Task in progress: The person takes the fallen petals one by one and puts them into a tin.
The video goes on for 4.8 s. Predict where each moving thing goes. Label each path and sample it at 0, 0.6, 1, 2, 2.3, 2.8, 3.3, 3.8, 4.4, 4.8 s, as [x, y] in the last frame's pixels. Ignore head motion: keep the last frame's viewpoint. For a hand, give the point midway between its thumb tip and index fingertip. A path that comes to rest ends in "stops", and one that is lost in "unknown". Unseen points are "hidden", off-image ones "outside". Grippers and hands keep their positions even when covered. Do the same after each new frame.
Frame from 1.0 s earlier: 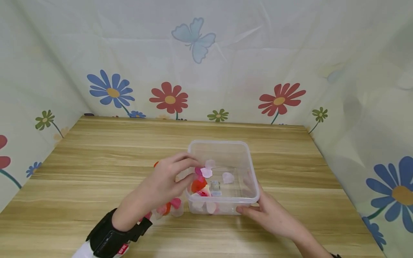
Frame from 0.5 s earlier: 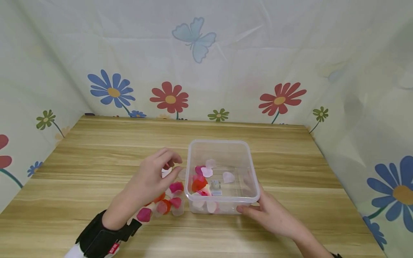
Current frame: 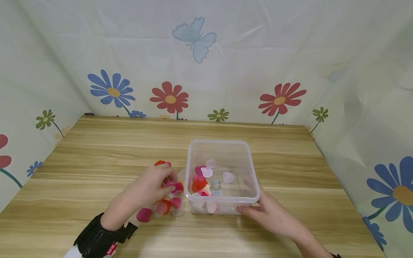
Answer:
bright pink petal: [176, 203] [176, 203] [177, 201] [171, 187] [169, 174] [183, 163] [198, 168] [199, 190] stops
left hand: [180, 185] [184, 199] [183, 200] [177, 189] [177, 180] [191, 164] [207, 170] [200, 164] [184, 174] [184, 189]

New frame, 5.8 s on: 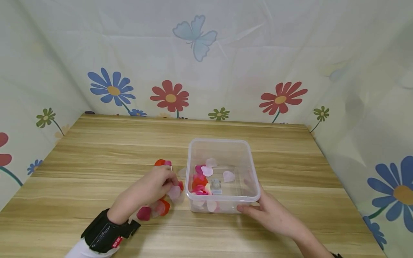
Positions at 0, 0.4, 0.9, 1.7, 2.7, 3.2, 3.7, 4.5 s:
pale pink petal: [174, 192] [176, 176] [183, 159] [199, 190] stops
red petal: [159, 195] [159, 195] [159, 195] [159, 195] [159, 195] [159, 195] [160, 192] [170, 170]
left hand: [178, 184] [180, 173] [187, 163] [201, 166] [170, 179] [167, 188] [168, 186] [175, 169]

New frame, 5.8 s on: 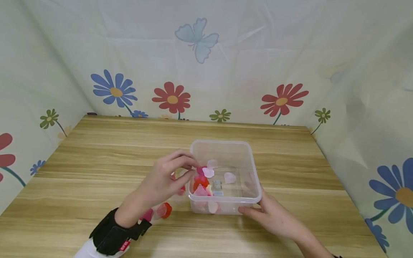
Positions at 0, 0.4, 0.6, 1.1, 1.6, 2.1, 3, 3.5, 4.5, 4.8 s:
red petal: [165, 184] [165, 184] [165, 184] [165, 184] [165, 183] [164, 176] [189, 163] [202, 174] [233, 192] [233, 192]
left hand: [201, 171] [187, 161] [183, 160] [171, 181] [172, 184] [171, 178] [194, 164] [208, 173] [187, 161] [186, 175]

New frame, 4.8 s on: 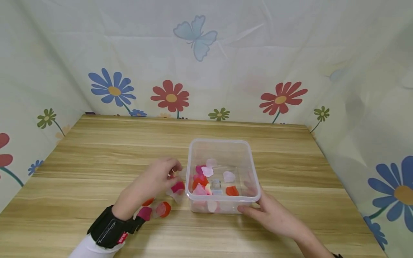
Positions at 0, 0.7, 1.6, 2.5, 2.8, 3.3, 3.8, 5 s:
pale pink petal: [173, 193] hidden [176, 189] [177, 176] [181, 167] [192, 166] [199, 172] hidden
left hand: [185, 174] [190, 188] [185, 190] [180, 173] [183, 165] [193, 164] [202, 169] [182, 172]

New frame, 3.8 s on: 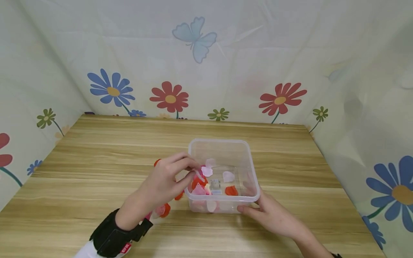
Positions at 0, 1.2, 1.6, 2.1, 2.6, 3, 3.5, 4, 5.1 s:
translucent whitish petal: [169, 195] [169, 195] [169, 195] [169, 195] [169, 195] [170, 185] [174, 173] [184, 160] hidden
left hand: [202, 171] [182, 174] [178, 187] [179, 189] [177, 191] [174, 186] [179, 172] [186, 160] [199, 164]

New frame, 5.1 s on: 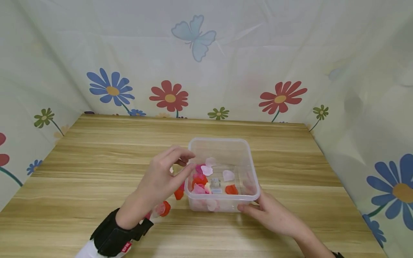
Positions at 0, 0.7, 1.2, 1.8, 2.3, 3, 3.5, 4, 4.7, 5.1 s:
magenta petal: [182, 183] [182, 183] [182, 183] [182, 183] [181, 183] [177, 181] [174, 178] [174, 168] [187, 161] [198, 165]
red petal: [179, 193] [179, 193] [179, 193] [179, 193] [179, 193] [175, 188] [173, 191] [173, 184] [173, 184] hidden
left hand: [199, 163] [188, 169] [192, 180] [192, 183] [191, 184] [181, 180] [180, 178] [182, 170] [195, 164] [204, 167]

